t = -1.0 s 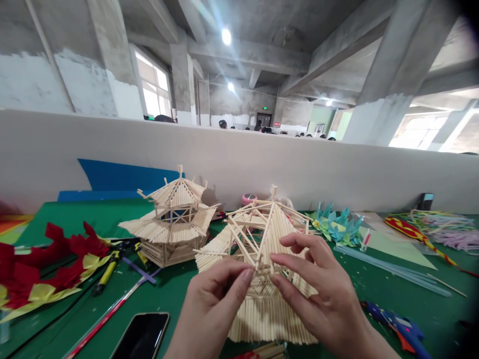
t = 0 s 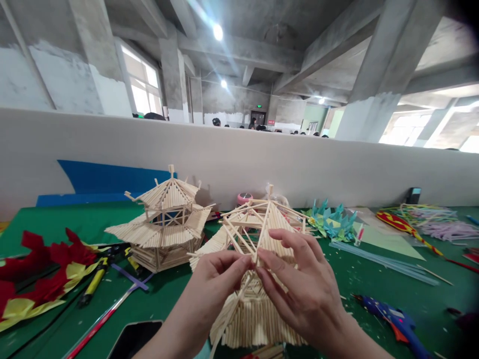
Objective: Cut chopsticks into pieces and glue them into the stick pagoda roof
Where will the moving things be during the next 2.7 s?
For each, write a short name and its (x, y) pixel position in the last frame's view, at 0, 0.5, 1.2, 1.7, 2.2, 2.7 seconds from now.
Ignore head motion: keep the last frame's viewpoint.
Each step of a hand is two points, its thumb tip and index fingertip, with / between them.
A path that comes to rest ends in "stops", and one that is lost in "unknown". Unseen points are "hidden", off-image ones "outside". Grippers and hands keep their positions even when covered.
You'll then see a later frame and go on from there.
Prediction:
left hand: (254, 256)/(254, 279) (257, 263)/(259, 282) (261, 261)/(258, 280) (265, 258)/(255, 279) (266, 258)/(257, 278) (261, 258)/(252, 282)

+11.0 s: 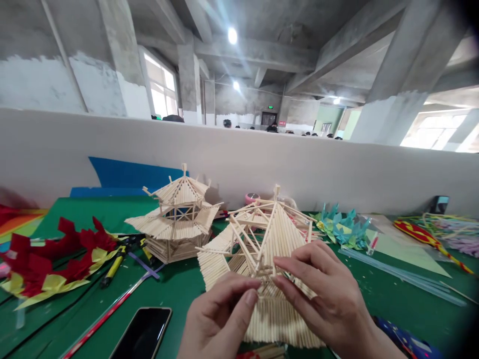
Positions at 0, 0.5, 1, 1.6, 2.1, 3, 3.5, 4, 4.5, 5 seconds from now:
short chopstick piece: (260, 282) (253, 265) (257, 261) (262, 262) (262, 258) (259, 259) (263, 258) (266, 257) stops
left hand: (258, 294)/(262, 288) (251, 274)/(255, 258) (250, 281)/(256, 261) (258, 275)/(263, 270) (260, 276)/(268, 264) (254, 274)/(256, 259) (257, 270)/(264, 254) (257, 267)/(268, 256) stops
right hand: (283, 282)/(273, 266) (274, 273)/(264, 258) (271, 270)/(261, 253) (274, 272)/(265, 255) (271, 264)/(262, 253) (273, 269)/(265, 252) (281, 267)/(271, 256) stops

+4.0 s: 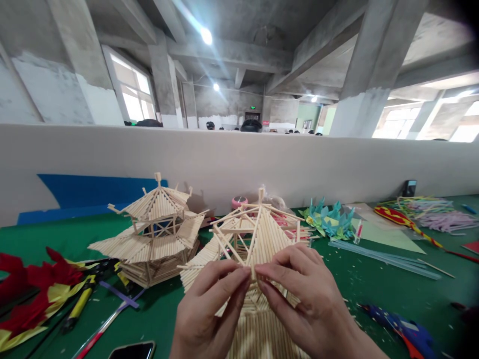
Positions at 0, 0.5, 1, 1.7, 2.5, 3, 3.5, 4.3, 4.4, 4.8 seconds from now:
left hand: (243, 287)/(254, 272) (241, 288)/(253, 273) (244, 284)/(254, 270) (242, 286)/(249, 272) (245, 287)/(247, 268) (242, 289)/(251, 274) (244, 285)/(253, 274) (248, 282)/(248, 266) (246, 281)/(246, 266) (243, 277)/(251, 271)
right hand: (265, 282)/(254, 274) (266, 282)/(254, 271) (267, 283)/(255, 273) (262, 278)/(255, 272) (271, 283)/(264, 268) (273, 278)/(268, 261) stops

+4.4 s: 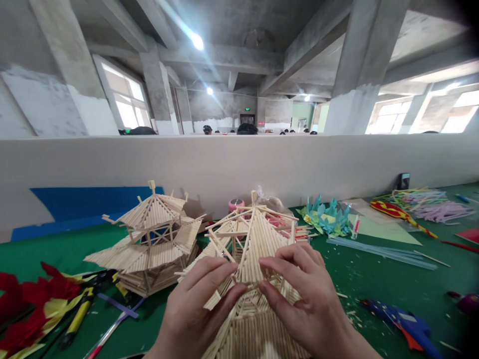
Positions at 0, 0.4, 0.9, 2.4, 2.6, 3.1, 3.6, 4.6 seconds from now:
short chopstick piece: (237, 277) (240, 276) (241, 276) hidden hidden hidden (247, 273) (247, 272)
left hand: (240, 285)/(239, 270) (237, 281)/(244, 274) stops
right hand: (267, 280)/(259, 265) (267, 280)/(259, 265) (267, 279)/(259, 265) (258, 287)/(241, 276) (258, 286)/(242, 276) (256, 287)/(238, 271) (261, 286)/(249, 259) (258, 284)/(250, 265)

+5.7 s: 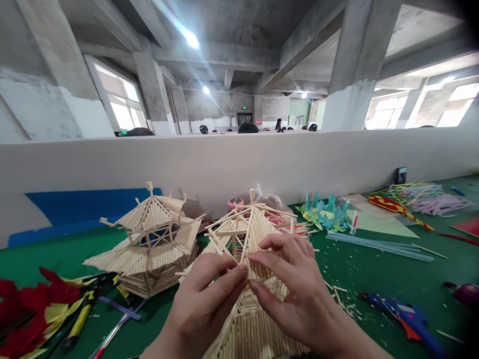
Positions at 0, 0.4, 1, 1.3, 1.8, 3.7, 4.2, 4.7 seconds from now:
short chopstick piece: (247, 270) (236, 277) hidden hidden hidden hidden hidden hidden
left hand: (237, 279)/(251, 271) (233, 286)/(238, 266) (240, 283)/(252, 272) (242, 283)/(254, 274) (240, 284)/(248, 269) (235, 291)/(244, 272) unknown
right hand: (257, 282)/(250, 261) (277, 291)/(270, 257) (322, 322)/(319, 288) stops

